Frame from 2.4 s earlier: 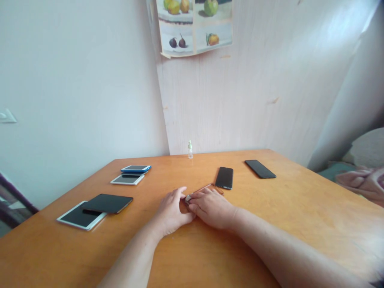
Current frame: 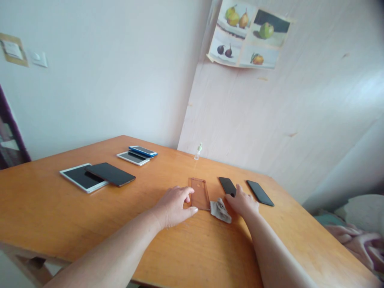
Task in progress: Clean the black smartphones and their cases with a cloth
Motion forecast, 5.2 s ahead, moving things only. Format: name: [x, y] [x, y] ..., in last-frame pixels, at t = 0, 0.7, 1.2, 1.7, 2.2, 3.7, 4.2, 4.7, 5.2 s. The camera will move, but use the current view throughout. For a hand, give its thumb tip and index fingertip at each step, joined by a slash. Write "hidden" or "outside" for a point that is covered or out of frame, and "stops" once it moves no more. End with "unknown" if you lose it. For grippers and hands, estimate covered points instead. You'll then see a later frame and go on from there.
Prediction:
black smartphone: [227, 186] [230, 185] [225, 182] [214, 186] [203, 191] [196, 189] [199, 194] stops
left hand: [195, 210]/[195, 195] [195, 211]/[194, 202] [191, 211]/[194, 207] [190, 207]/[196, 209] [190, 208]/[196, 211] [188, 209]/[196, 211] [192, 202]/[192, 193] [194, 204]/[194, 193] [194, 204]/[196, 197]
right hand: [228, 195]/[237, 186] [234, 186]/[236, 188] [234, 181]/[229, 185] [221, 185]/[220, 187] [206, 197]/[210, 196] [196, 195]/[202, 196] [209, 202]/[210, 204] [209, 208]/[207, 206] [208, 208]/[211, 207]

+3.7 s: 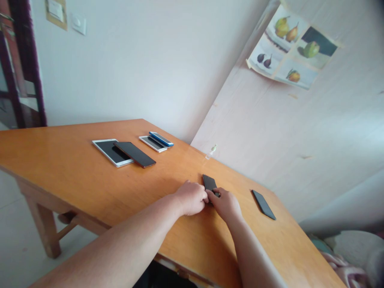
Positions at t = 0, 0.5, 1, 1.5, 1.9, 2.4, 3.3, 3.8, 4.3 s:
black smartphone: [211, 186] [215, 190] [219, 188] [223, 189] [226, 189] [226, 188] [279, 183] [275, 192] [273, 199]
left hand: [203, 202]/[209, 205] [206, 197]/[206, 189] [208, 199]/[207, 189] [207, 199]/[208, 193] [206, 198]/[207, 188] [196, 193]/[205, 180] [205, 192]/[204, 184] stops
right hand: [209, 191]/[212, 193] [220, 200]/[219, 202] [219, 206]/[217, 204] [217, 206]/[220, 205] [217, 199]/[218, 202] [204, 200]/[217, 183] [269, 188]/[264, 189] unknown

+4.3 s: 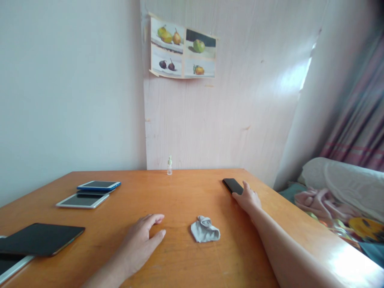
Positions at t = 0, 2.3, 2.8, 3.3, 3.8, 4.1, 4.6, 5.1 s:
black smartphone: [41, 239] [22, 247] [94, 201] [178, 204] [175, 206] [168, 213] [163, 215] [162, 214]
left hand: [161, 230]/[162, 219] [64, 254]/[79, 242] [92, 217]/[111, 199] [190, 225]/[197, 213] [159, 196]/[160, 191] [151, 191]/[159, 196] [148, 189]/[155, 193] [148, 188]/[153, 192]

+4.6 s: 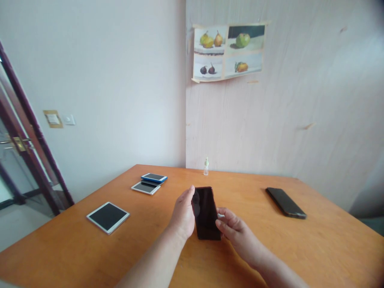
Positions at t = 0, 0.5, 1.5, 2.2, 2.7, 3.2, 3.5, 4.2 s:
black smartphone: [206, 213] [205, 212] [217, 219] [217, 221] [224, 224] [216, 215] [219, 220] [220, 230]
left hand: [194, 188]/[199, 192] [193, 187]/[197, 190] [210, 198]/[210, 213] [210, 199]/[208, 214] [216, 202]/[217, 216] [203, 193]/[209, 199] [208, 195]/[213, 196] [210, 200]/[215, 204]
right hand: [218, 222]/[213, 215] [219, 221]/[212, 213] [230, 217]/[226, 219] [231, 212]/[231, 223] [231, 213]/[227, 224] [223, 214]/[218, 217] [223, 217]/[219, 216] [225, 220]/[223, 217]

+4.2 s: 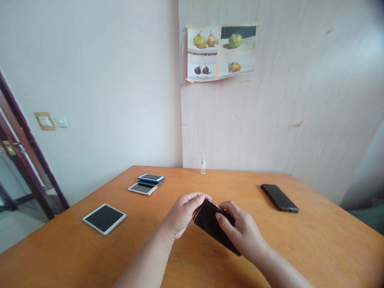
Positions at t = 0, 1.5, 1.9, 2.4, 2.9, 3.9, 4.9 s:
black smartphone: [215, 226] [225, 238] [224, 234] [223, 220] [224, 214] [197, 196] [202, 201]
translucent brown phone case: hidden hidden hidden hidden hidden [237, 197] [193, 216]
left hand: [205, 198]/[211, 202] [205, 212]/[209, 209] [207, 202]/[208, 202] [203, 198]/[201, 200] [214, 206]/[214, 210] [186, 191]/[184, 193] [190, 193]/[187, 196]
right hand: [220, 217]/[218, 214] [218, 220]/[218, 225] [222, 213]/[220, 220] [226, 203]/[225, 211] [228, 200]/[227, 207] [246, 193]/[244, 193] [222, 200]/[217, 206]

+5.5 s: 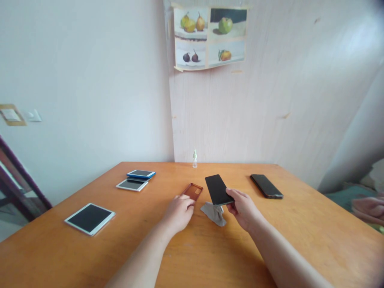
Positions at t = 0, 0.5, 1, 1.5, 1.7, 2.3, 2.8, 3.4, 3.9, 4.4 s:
small grey cloth: [214, 214] [214, 214] [214, 214] [224, 202] [222, 204] [218, 202] [222, 203] [219, 204] [217, 201] [213, 201]
black smartphone: [219, 190] [215, 188] [198, 192] [201, 206] [203, 208] [205, 211] stops
translucent brown phone case: [192, 194] [168, 189] stops
left hand: [194, 208]/[197, 207] [195, 196]/[194, 191] [191, 196]/[193, 192] [193, 203]/[197, 202] [196, 205]/[202, 204] [204, 216]/[199, 205] [208, 228]/[203, 201] [205, 224]/[195, 197] stops
right hand: [226, 189]/[228, 197] [223, 191]/[223, 197] [217, 195]/[216, 202] [228, 202]/[227, 205] [227, 203]/[224, 204] [224, 199]/[218, 199] [226, 198]/[226, 198] [222, 201]/[222, 205] [223, 202]/[221, 200] [218, 202]/[216, 200]

